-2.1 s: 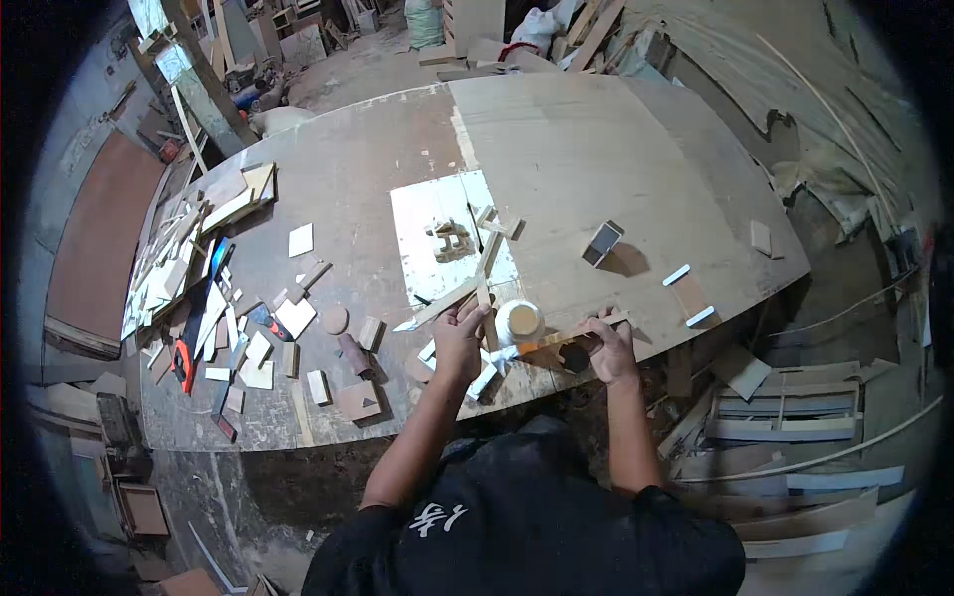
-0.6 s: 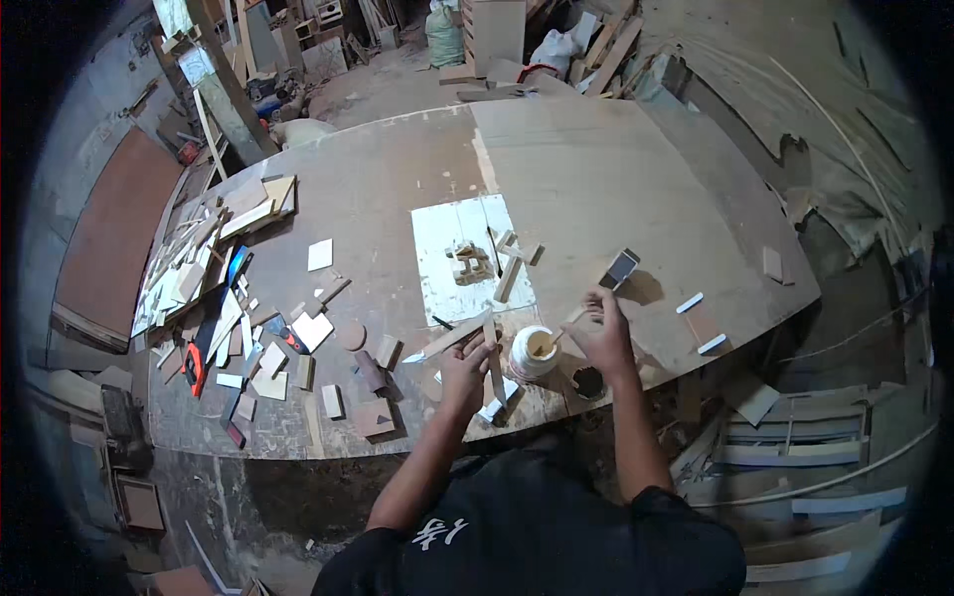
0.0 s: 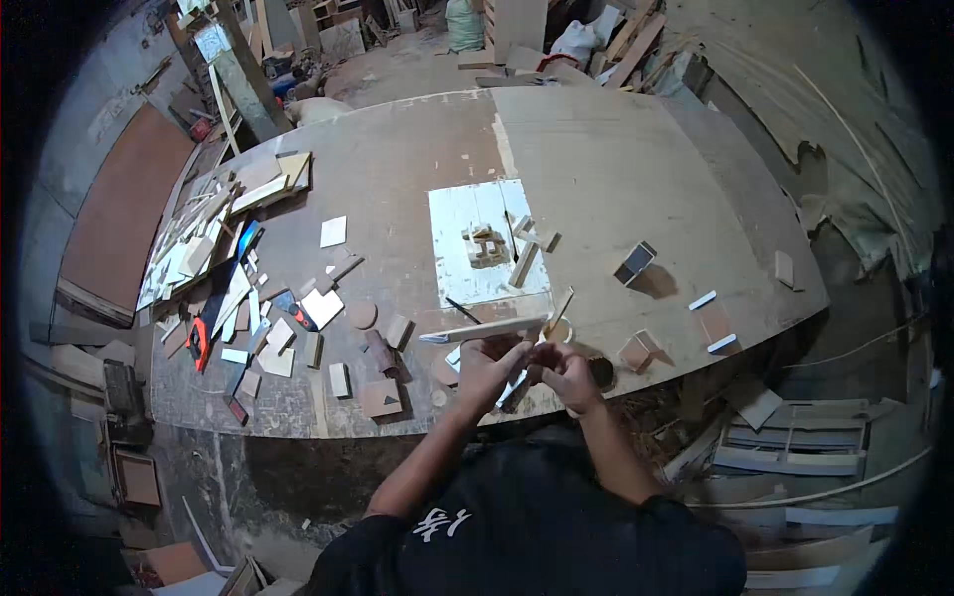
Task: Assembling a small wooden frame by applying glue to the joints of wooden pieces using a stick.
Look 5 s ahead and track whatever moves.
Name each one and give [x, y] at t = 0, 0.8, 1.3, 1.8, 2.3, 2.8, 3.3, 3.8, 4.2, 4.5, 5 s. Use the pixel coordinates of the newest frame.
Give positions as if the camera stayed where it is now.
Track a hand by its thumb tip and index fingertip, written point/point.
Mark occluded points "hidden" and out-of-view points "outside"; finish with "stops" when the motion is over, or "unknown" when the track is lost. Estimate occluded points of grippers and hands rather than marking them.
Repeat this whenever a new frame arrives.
V-shaped wooden piece: [519, 325] [538, 326] [610, 323] [602, 314] [569, 321] [565, 361] [563, 384] [560, 385] [553, 376] [529, 356] [519, 361]
white-edged rectangular wooden frame: [492, 380] [492, 380] [494, 367] [486, 376] [484, 396] [491, 398] [498, 396] [496, 399] [500, 396] [489, 378] [474, 389]
left hand: [527, 349]/[525, 336] [526, 371]/[508, 349] [483, 358]/[465, 338] [466, 365]/[459, 352] [456, 407]/[447, 390] [447, 416]/[424, 398] [452, 413]/[433, 376] [453, 409]/[438, 379] [452, 412]/[437, 384] [450, 401]/[428, 375] [427, 397]/[409, 370]
right hand: [531, 369]/[531, 352] [526, 355]/[529, 351] [589, 355]/[592, 349] [589, 350]/[593, 342] [574, 352]/[579, 339] [571, 363]/[577, 344] [568, 368]/[564, 356] [562, 374]/[558, 359] [560, 373]/[559, 353] [568, 345]/[548, 338] [526, 374]/[505, 366]

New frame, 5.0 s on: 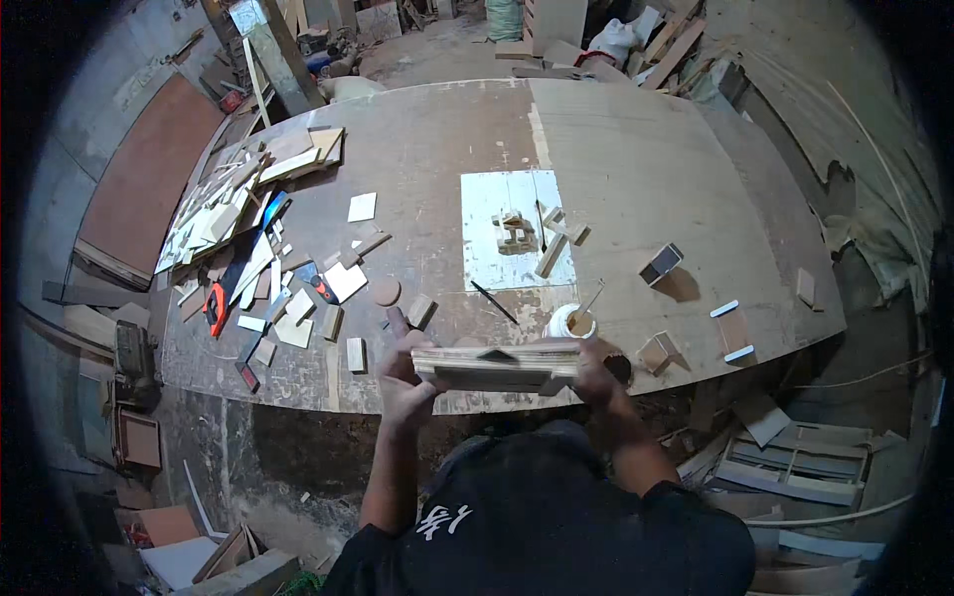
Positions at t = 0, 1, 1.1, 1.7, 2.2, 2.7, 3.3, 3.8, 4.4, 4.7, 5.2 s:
V-shaped wooden piece: [543, 349] [506, 298] [510, 302] [520, 311] [533, 297] [524, 292] [521, 281] [514, 278] [498, 273] stops
white-edged rectangular wooden frame: [495, 372] [480, 338] [483, 341] [485, 377] [489, 379] [492, 379] [494, 377] stops
left hand: [447, 376]/[431, 347] [438, 345]/[433, 326] [440, 347]/[435, 326] [443, 384]/[428, 341] [449, 386]/[431, 341] [453, 383]/[438, 346] [452, 372]/[441, 338] [451, 364]/[445, 340] [447, 356]/[444, 342] [447, 354]/[446, 342] [449, 358]/[450, 347]
right hand: [548, 363]/[527, 353] [453, 412]/[441, 396] [454, 414]/[442, 398] [523, 369]/[522, 352] [549, 353]/[547, 348] [547, 353]/[541, 348] [552, 345]/[542, 339] [552, 343]/[542, 342] [542, 357]/[546, 322] [539, 356]/[547, 323] [541, 359]/[550, 331]

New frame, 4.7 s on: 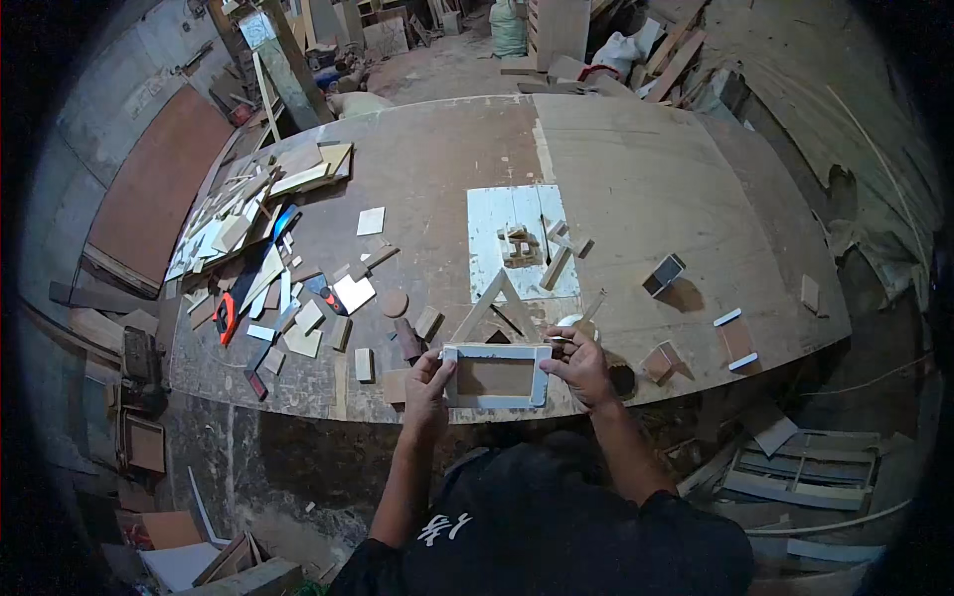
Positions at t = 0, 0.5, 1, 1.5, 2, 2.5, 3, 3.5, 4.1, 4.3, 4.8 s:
V-shaped wooden piece: [501, 283] [504, 288] [501, 297] [497, 318] [502, 323] [535, 295] [662, 293] [716, 281] [686, 293] stops
white-edged rectangular wooden frame: [495, 375] [498, 379] [497, 383] [496, 397] [500, 402] [534, 391] [653, 386] [697, 332] [669, 340] stops
left hand: [452, 363]/[452, 351] [455, 367]/[456, 356] [454, 371]/[456, 361] [459, 386]/[461, 381] [462, 391]/[463, 382] [491, 382]/[488, 369] [618, 374]/[612, 362] [684, 305]/[681, 307] [657, 317]/[653, 318] [654, 321]/[647, 317] [654, 328]/[642, 322]
right hand: [542, 364]/[550, 332] [544, 367]/[553, 340] [540, 370]/[550, 344] [533, 382]/[543, 358] [538, 389]/[547, 364] [584, 377]/[597, 344] [697, 373]/[704, 347] [719, 334]/[725, 325] [690, 339]/[697, 331] [693, 338]/[700, 328] [691, 352]/[698, 350]

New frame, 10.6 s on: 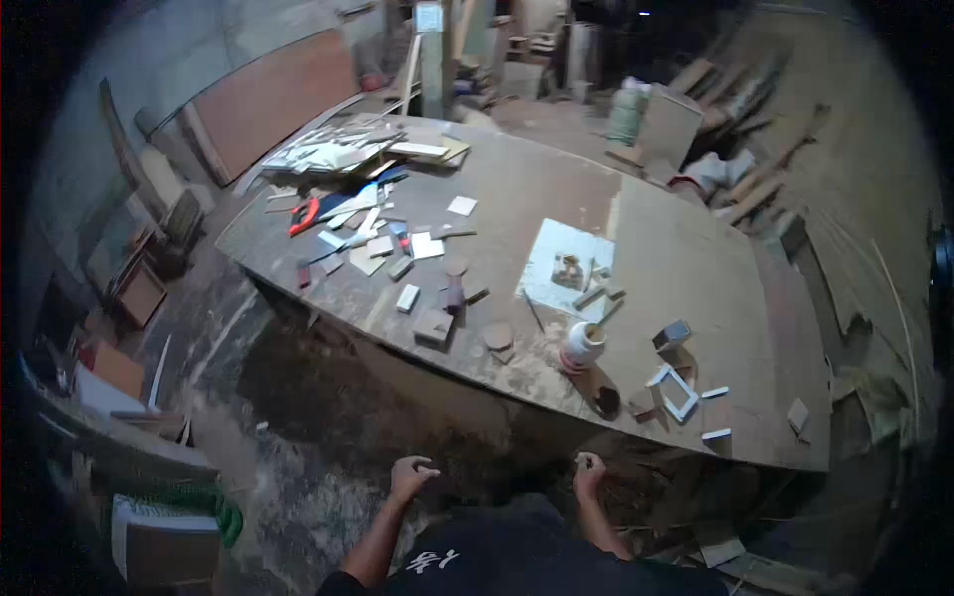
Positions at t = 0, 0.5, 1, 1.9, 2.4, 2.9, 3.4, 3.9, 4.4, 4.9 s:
short white wooden strip: [331, 238] [331, 238] [331, 238] [331, 238] [331, 238] [331, 238] [331, 238] [351, 242] [353, 272] [317, 277]
left hand: [436, 474]/[429, 463] [363, 498]/[356, 495] [314, 434]/[315, 433] [312, 297]/[313, 297] [302, 269]/[303, 268] [309, 259]/[310, 261] [335, 250]/[338, 245] [340, 244]/[340, 242] [355, 274]/[357, 270] [318, 278]/[324, 275]
right hand: [582, 453]/[581, 457] [457, 411]/[465, 414] [398, 340]/[405, 353] [405, 283]/[405, 291] [336, 255]/[341, 259] [346, 260]/[350, 266] [390, 274]/[394, 282] [433, 313]/[436, 316] [430, 302]/[431, 306] [409, 274]/[415, 267]

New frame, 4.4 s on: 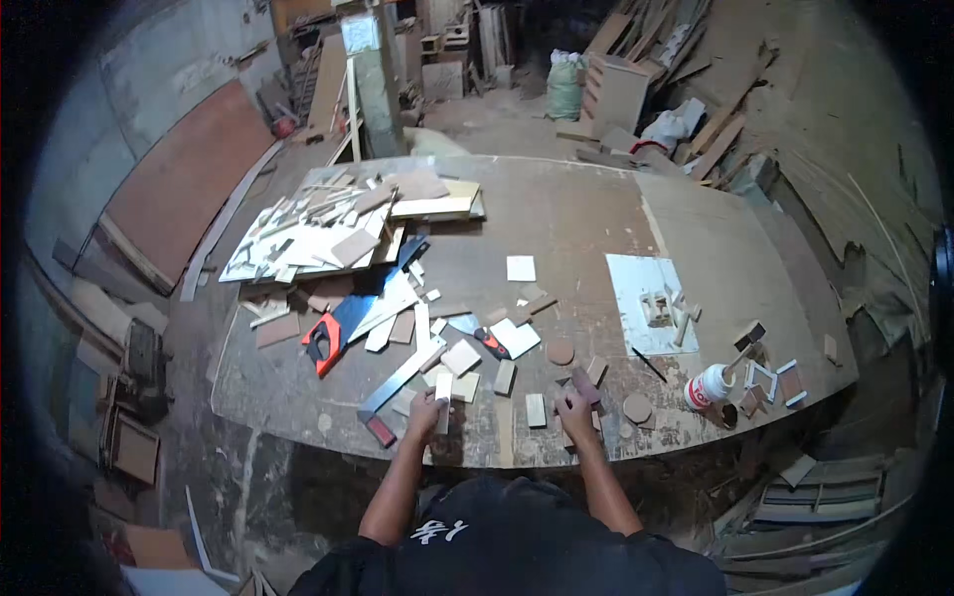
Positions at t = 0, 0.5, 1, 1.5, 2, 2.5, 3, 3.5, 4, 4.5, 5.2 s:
short white wooden strip: [443, 399] [398, 422] [380, 408] [404, 403] [473, 414] [495, 417] [481, 415] [469, 405] [470, 362] [466, 360] [453, 381]
putty knife with orange-black handle: [480, 334] [480, 334] [481, 339] [491, 393] [497, 416] [517, 412] [503, 424] [494, 431] [507, 438] [508, 442] [544, 421]
left hand: [444, 399]/[438, 391] [396, 421]/[398, 412] [373, 403]/[383, 398] [398, 395]/[411, 399] [466, 391]/[475, 397] [489, 397]/[500, 405] [479, 391]/[491, 396] [466, 391]/[475, 382] [476, 387]/[479, 359] [457, 390]/[471, 353] [468, 395]/[456, 366]
right hand: [557, 401]/[557, 404] [511, 376]/[511, 364] [490, 350]/[497, 338] [498, 408]/[503, 387] [505, 450]/[506, 413] [523, 444]/[526, 410] [516, 460]/[512, 420] [509, 468]/[502, 430] [520, 478]/[514, 436] [521, 482]/[517, 438] [553, 456]/[552, 417]

